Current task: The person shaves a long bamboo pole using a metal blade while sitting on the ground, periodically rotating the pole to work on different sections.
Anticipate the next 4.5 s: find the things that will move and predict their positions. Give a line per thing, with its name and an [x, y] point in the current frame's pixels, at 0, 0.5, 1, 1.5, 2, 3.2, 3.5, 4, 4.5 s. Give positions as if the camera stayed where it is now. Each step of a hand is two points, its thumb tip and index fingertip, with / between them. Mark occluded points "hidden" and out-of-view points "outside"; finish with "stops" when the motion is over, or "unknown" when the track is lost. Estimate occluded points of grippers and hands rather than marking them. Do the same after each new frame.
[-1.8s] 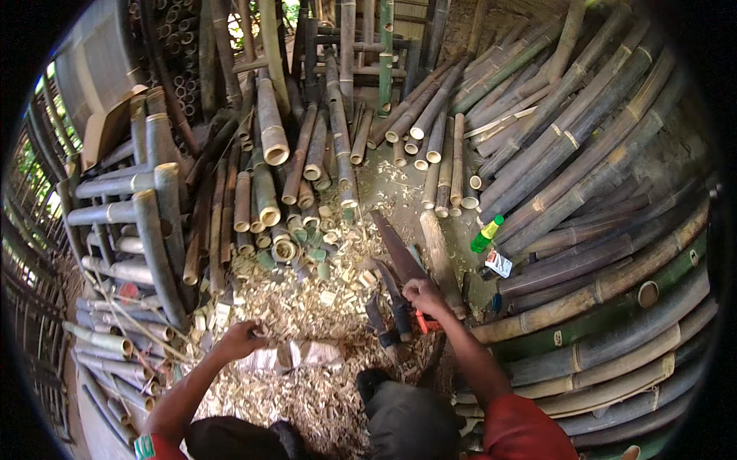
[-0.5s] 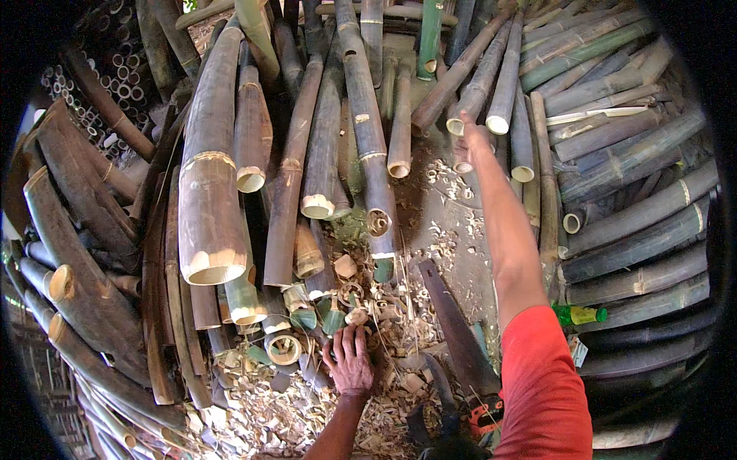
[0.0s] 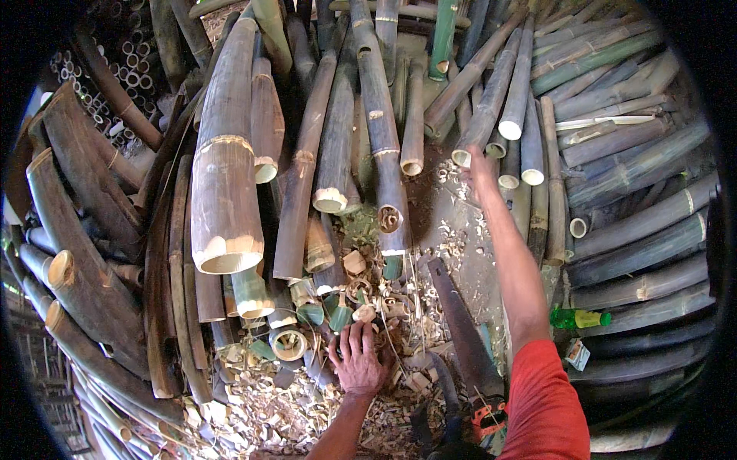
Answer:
long dark gray bamboo pole: [489, 101] [480, 89] [480, 89] [480, 89] [480, 89] [487, 151] [467, 212] [388, 402] [366, 404]
brown bamboo pole: [466, 78] [460, 71] [463, 71] [477, 75] [445, 123] [457, 141] stops
left hand: [372, 349]/[365, 324] [380, 351]/[358, 327] [383, 355]/[363, 332] [383, 354]/[364, 329] [363, 350]/[358, 325] [382, 350]/[358, 316] [379, 347]/[350, 308] outside/[339, 445] outside
right hand: [468, 143]/[477, 147] [424, 127]/[425, 128] [426, 126]/[426, 128] [443, 128]/[444, 129] [408, 204]/[419, 208] [423, 228]/[431, 230] [413, 297]/[410, 288] outside [427, 333]/[426, 316]

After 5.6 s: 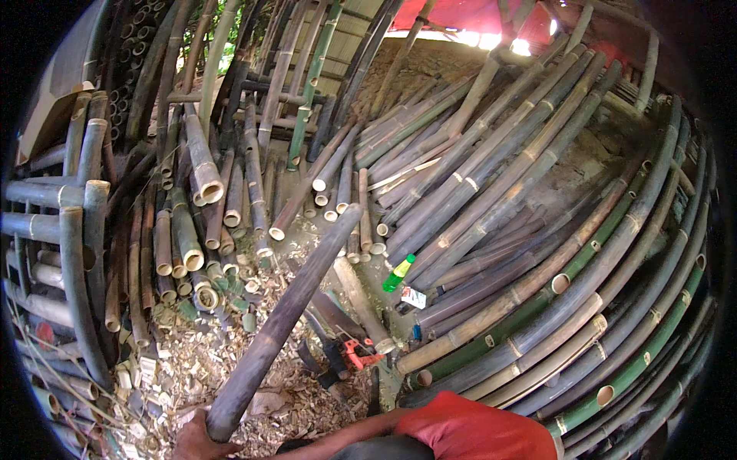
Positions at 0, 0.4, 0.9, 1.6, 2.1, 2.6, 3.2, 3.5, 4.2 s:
long dark gray bamboo pole: [282, 322] [227, 459] outside outside outside outside outside outside outside
pale wooden block: [267, 401] [267, 401] [267, 401] [267, 401] [267, 401] [267, 401] [235, 411] [229, 444] [228, 442]
left hand: [240, 452]/[206, 420] outside outside outside outside outside outside outside outside
right hand: outside [292, 401]/[265, 375] [346, 326]/[321, 300] [328, 350]/[340, 340] [360, 372]/[331, 340] [266, 447]/[241, 427] [289, 421]/[267, 388] outside/[263, 451] [335, 354]/[348, 336]

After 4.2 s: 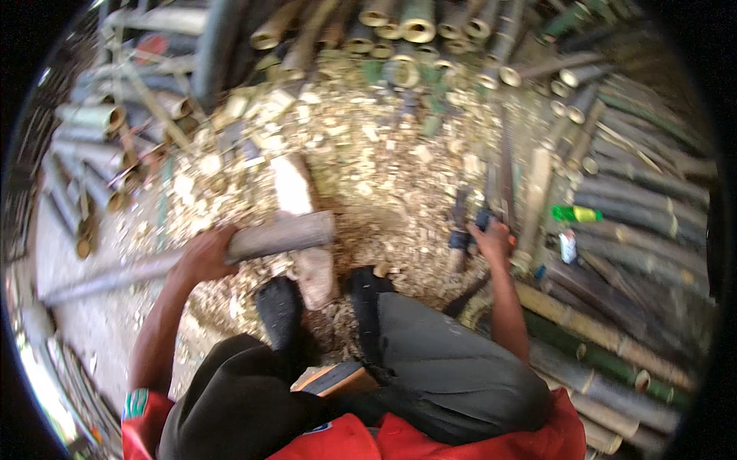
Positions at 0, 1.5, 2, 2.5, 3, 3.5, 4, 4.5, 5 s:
long dark gray bamboo pole: [201, 255] [169, 265] [168, 268] stops
machete with dark handle: [485, 207] [297, 217] [302, 213] [263, 216] [296, 220] [300, 224] [262, 212] [303, 218] [302, 215]
left hand: [235, 273]/[234, 235] [227, 263]/[227, 247] [228, 262]/[227, 246] [227, 259]/[223, 244] [230, 254]/[223, 239] [226, 251]/[223, 243] [222, 274]/[222, 249] [226, 271]/[226, 249] [226, 267]/[223, 249]
right hand: [470, 226]/[491, 221] [351, 240]/[355, 225] [353, 235]/[362, 218] [333, 247]/[341, 227] [349, 239]/[351, 216] [351, 240]/[356, 220] [331, 244]/[338, 219] [356, 235]/[363, 220] [355, 231]/[361, 212]

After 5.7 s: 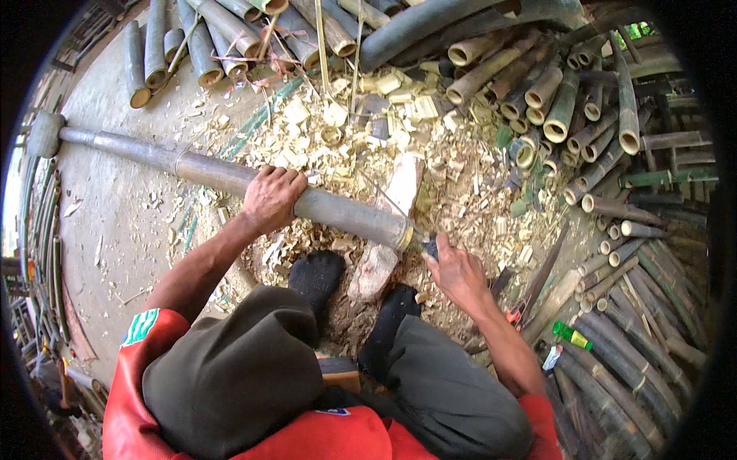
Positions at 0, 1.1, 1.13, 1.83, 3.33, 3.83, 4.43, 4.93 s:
machete with dark handle: [403, 215] [405, 218] [402, 217] [411, 219] [413, 223] [405, 199] [402, 217] [407, 200]
left hand: [295, 203]/[299, 186] [285, 216]/[296, 196] [284, 216]/[295, 197] [287, 216]/[297, 196] [294, 205]/[298, 186] [283, 222]/[297, 190] [291, 210]/[294, 192] [290, 209]/[294, 189]

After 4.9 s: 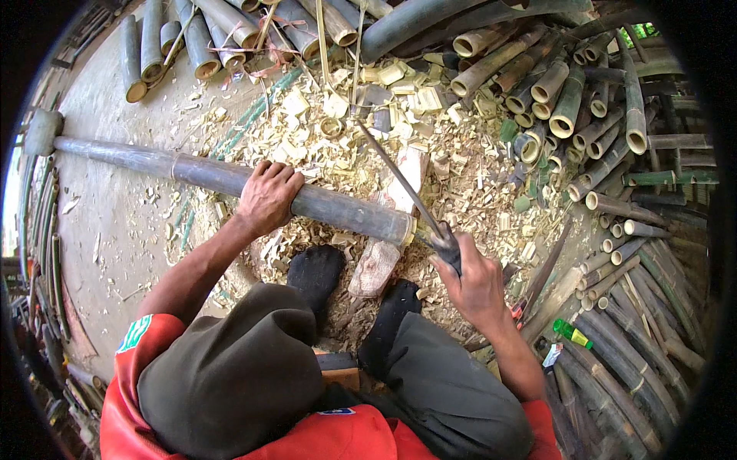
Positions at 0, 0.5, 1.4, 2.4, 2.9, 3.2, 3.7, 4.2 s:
machete with dark handle: [412, 197] [415, 221] [414, 212] [414, 212] [424, 213] [414, 218] [405, 208] [417, 190]

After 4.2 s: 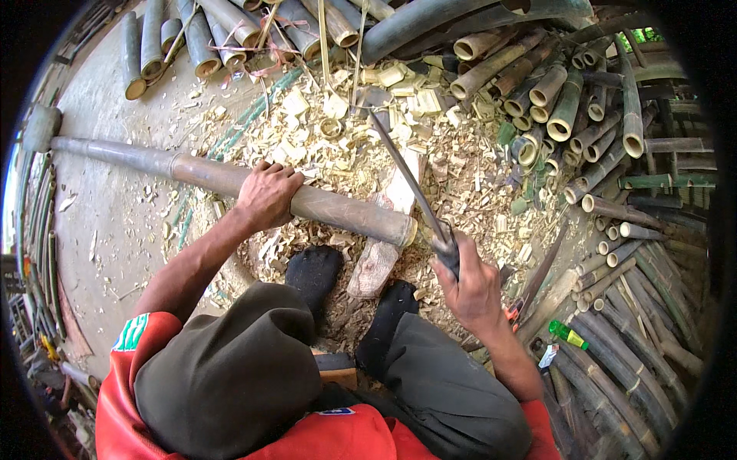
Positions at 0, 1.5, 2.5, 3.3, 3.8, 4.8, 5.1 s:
long dark gray bamboo pole: [230, 181] [221, 176] [255, 160] hidden [492, 172] [290, 198] [261, 171]
machete with dark handle: [417, 193] [450, 189] [563, 340] [526, 281] [573, 378] [436, 241] [457, 255]
left hand: [290, 206]/[294, 189] [286, 212]/[298, 189] [88, 63]/[120, 50] unknown
right hand: [433, 258]/[450, 235] [405, 232]/[417, 238] [546, 335]/[552, 338] [482, 325]/[484, 321] [559, 363]/[562, 362] [413, 291]/[414, 288] [441, 304]/[447, 284]

